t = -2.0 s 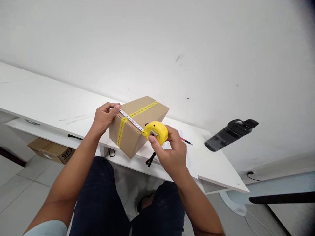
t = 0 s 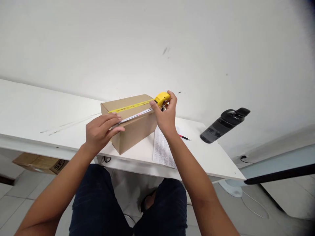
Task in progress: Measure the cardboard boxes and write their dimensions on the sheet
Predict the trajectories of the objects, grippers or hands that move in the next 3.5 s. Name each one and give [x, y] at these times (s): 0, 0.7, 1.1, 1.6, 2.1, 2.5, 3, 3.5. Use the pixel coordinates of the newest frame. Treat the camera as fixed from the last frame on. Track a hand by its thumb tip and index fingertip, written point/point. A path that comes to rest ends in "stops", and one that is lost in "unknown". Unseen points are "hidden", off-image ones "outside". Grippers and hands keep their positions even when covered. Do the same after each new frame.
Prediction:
yellow tape measure: [162, 100] [164, 103] [171, 96] [171, 95] [171, 96] [176, 105] [144, 156] [134, 160]
left hand: [123, 127]/[120, 121] [130, 128]/[128, 121] [130, 128]/[128, 120] [130, 128]/[130, 120] [130, 127]/[130, 120] [131, 127]/[131, 119] [130, 125]/[131, 115] [128, 124]/[131, 115]
right hand: [151, 101]/[167, 88] [156, 103]/[165, 92] [164, 97]/[171, 90] [163, 97]/[170, 89] [163, 96]/[170, 89] [183, 113]/[184, 105] [187, 136]/[186, 136] [192, 135]/[191, 135]

